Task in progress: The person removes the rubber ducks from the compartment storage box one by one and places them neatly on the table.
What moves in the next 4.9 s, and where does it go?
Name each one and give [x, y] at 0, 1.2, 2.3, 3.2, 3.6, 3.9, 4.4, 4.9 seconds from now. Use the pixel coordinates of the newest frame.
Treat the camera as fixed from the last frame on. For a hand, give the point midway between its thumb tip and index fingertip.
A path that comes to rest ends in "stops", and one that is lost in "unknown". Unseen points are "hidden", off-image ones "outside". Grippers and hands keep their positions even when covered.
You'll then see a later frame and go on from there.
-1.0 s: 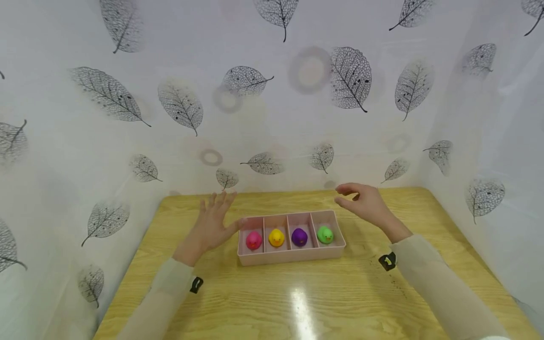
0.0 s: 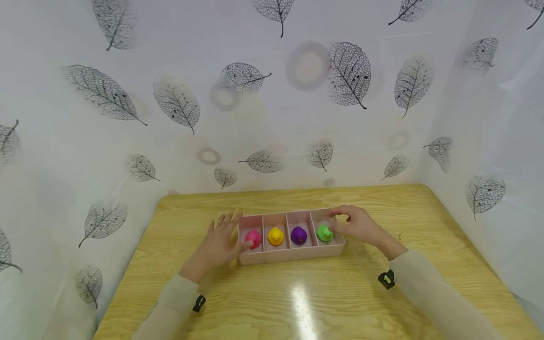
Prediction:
green rubber duck: [324, 232] [324, 232] [323, 231] [325, 223] [330, 216] [337, 212] [352, 205] [359, 206]
right hand: [328, 221] [325, 233] [322, 234] [322, 225] [328, 219] [335, 213] [350, 206] [359, 206]

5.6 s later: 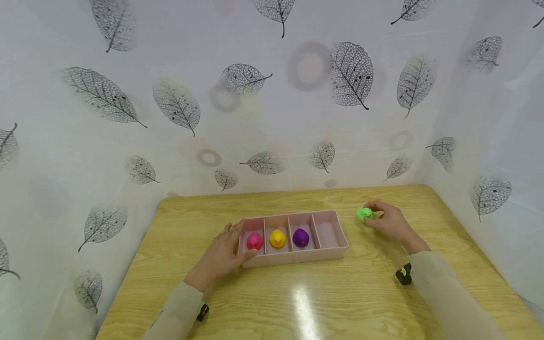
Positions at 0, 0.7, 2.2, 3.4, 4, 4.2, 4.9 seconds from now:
right hand: [364, 214] [362, 216] [354, 206] [311, 226] [303, 233] [302, 233] [299, 238]

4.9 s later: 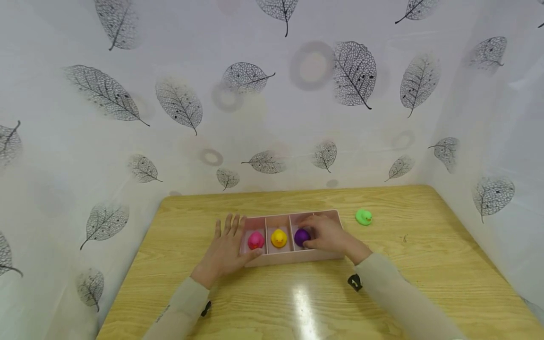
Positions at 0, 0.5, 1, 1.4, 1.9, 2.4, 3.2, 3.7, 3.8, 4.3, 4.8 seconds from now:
purple rubber duck: [302, 237] [302, 237] [302, 236] [301, 236] [303, 231] [308, 224] [329, 212] [345, 208] [349, 208] [373, 204] [385, 206]
right hand: [301, 238] [299, 238] [297, 236] [297, 236] [298, 231] [304, 227] [326, 215] [343, 210] [348, 208] [372, 205] [384, 206]

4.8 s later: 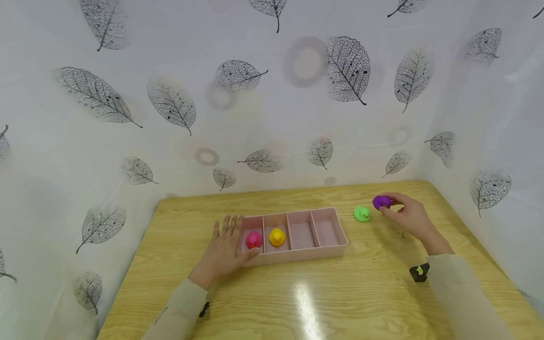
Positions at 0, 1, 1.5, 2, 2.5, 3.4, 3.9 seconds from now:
right hand: [381, 203] [385, 208] [382, 210] [382, 211] [381, 211] [358, 200] [337, 202]

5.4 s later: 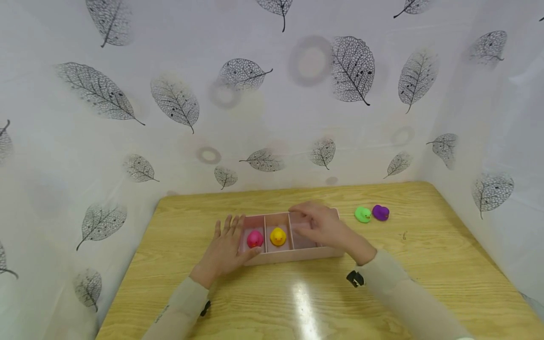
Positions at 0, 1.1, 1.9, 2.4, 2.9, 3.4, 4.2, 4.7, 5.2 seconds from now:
yellow rubber duck: [278, 236] [278, 236] [278, 236] [277, 236] [277, 236] [277, 236] [278, 236] [278, 230] [281, 223]
right hand: [292, 221] [276, 231] [276, 237] [274, 237] [274, 236] [274, 239] [275, 238] [274, 229] [280, 225]

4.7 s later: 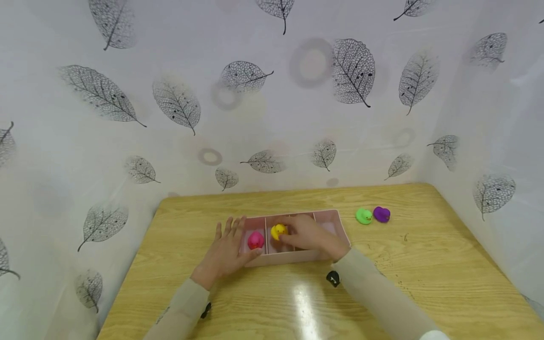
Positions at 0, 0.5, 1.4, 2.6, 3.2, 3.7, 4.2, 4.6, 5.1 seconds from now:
yellow rubber duck: [279, 231] [282, 225] [295, 216] [341, 203] [371, 201] [389, 200] [400, 201] [402, 205] [402, 207]
right hand: [275, 230] [281, 226] [293, 220] [339, 204] [371, 200] [390, 199] [401, 200] [403, 204] [403, 206]

